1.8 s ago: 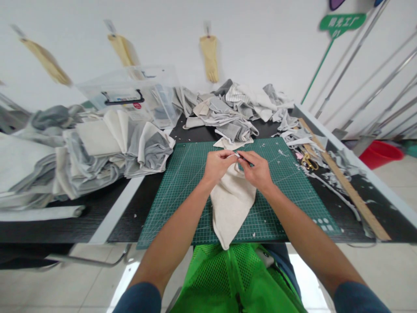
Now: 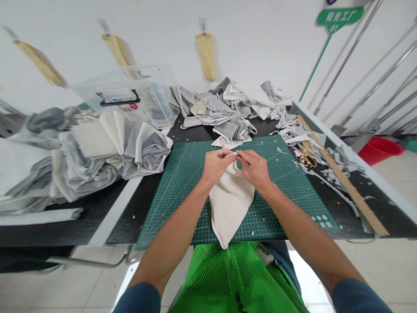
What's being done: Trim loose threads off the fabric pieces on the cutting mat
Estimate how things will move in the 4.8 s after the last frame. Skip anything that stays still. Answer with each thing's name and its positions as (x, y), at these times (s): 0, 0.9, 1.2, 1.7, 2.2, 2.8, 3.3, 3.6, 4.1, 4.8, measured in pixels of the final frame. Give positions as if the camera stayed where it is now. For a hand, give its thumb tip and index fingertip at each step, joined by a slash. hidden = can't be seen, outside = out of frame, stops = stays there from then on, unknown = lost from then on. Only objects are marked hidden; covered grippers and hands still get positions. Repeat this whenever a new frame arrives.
cream fabric piece: (231, 198) (233, 189) (232, 194) (235, 184) (231, 187) (232, 187) (234, 184) (232, 188) (238, 182) (239, 184)
small black thread snips: (243, 158) (259, 153) (241, 161) (255, 154) (247, 158) (248, 160) (265, 151) (245, 160) (255, 156) (245, 161)
left hand: (236, 156)/(235, 156) (232, 164)/(231, 165) (235, 168)/(237, 167) (232, 167)/(233, 167) (233, 165)/(235, 163) (235, 166)/(239, 161) (234, 166)/(238, 161) (237, 169)/(240, 161) (231, 164)/(231, 155) (238, 169)/(238, 152)
right hand: (240, 158)/(234, 153) (252, 151)/(251, 150) (238, 164)/(232, 158) (249, 154)/(245, 152) (239, 162)/(235, 150) (238, 158)/(239, 159) (256, 145)/(254, 149) (236, 161)/(234, 152) (247, 155)/(242, 150) (234, 160)/(233, 161)

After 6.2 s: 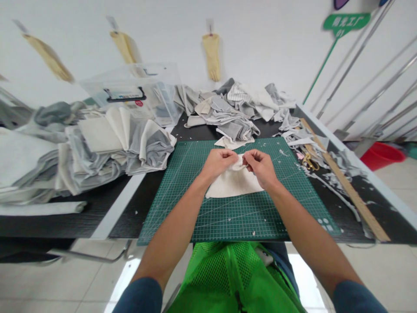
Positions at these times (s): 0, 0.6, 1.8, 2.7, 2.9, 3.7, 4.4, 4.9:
small black thread snips: (250, 163) (247, 157) (245, 157) (245, 157) (245, 158) (255, 156) (258, 155) (255, 156)
right hand: (245, 154)/(244, 160) (242, 159)/(240, 147) (240, 159)/(238, 156) (241, 159)/(238, 156) (243, 157)/(239, 156) (246, 154)/(246, 161) (247, 152)/(243, 156) (243, 155)/(243, 159)

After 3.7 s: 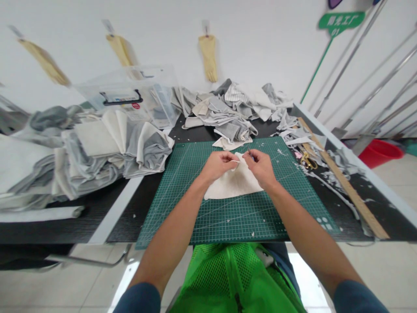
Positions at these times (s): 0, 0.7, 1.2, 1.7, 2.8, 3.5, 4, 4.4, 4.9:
small black thread snips: (252, 156) (256, 155) (253, 156) (262, 152) (246, 159) (245, 159) (251, 158) (255, 156) (247, 167)
left hand: (239, 165)/(239, 162) (238, 159)/(237, 158) (238, 161)/(237, 161) (237, 160)/(237, 161) (235, 156)/(236, 154) (236, 156)/(237, 156) (236, 157)/(235, 155) (236, 184)/(241, 179) (227, 166)/(224, 169)
right hand: (244, 155)/(244, 161) (244, 153)/(241, 156) (241, 156)/(241, 160) (249, 149)/(249, 157) (238, 159)/(237, 151) (239, 159)/(235, 154) (244, 155)/(240, 154) (246, 157)/(242, 155) (244, 169)/(243, 171)

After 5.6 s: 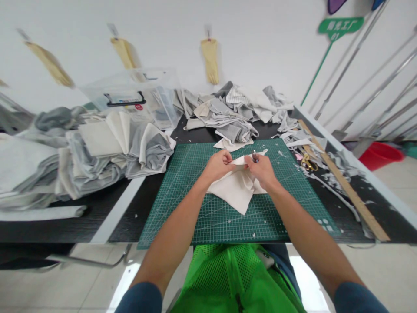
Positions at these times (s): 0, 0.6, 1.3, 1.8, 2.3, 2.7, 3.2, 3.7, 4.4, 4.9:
left hand: (235, 168)/(233, 163) (234, 167)/(231, 166) (233, 161)/(235, 153) (236, 160)/(235, 162) (238, 162)/(235, 160) (239, 157)/(237, 156) (240, 160)/(239, 159) (241, 160)/(240, 159) (235, 155)/(235, 154) (237, 156)/(236, 153)
right hand: (245, 158)/(246, 166) (245, 158)/(246, 165) (240, 161)/(240, 156) (242, 161)/(237, 157) (240, 159)/(237, 159) (241, 159)/(239, 154) (241, 158)/(241, 159) stops

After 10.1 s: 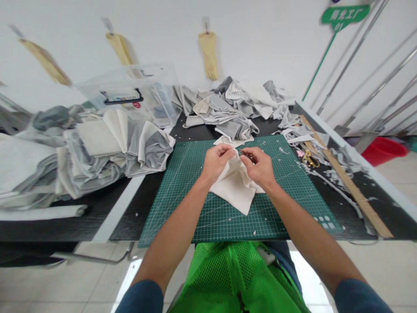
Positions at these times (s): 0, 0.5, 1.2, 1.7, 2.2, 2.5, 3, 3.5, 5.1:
left hand: (236, 152)/(234, 152) (237, 155)/(236, 153) (239, 157)/(237, 154) (228, 151)/(228, 149) (227, 167)/(231, 168) (233, 167)/(233, 158) (238, 157)/(238, 155) (239, 155)/(239, 155) (234, 153)/(234, 154)
right hand: (242, 157)/(241, 153) (241, 158)/(239, 156) (242, 156)/(240, 156) (251, 150)/(249, 148) (252, 157)/(252, 151) (245, 158)/(244, 154) (241, 158)/(242, 157) (240, 157)/(240, 161) unknown

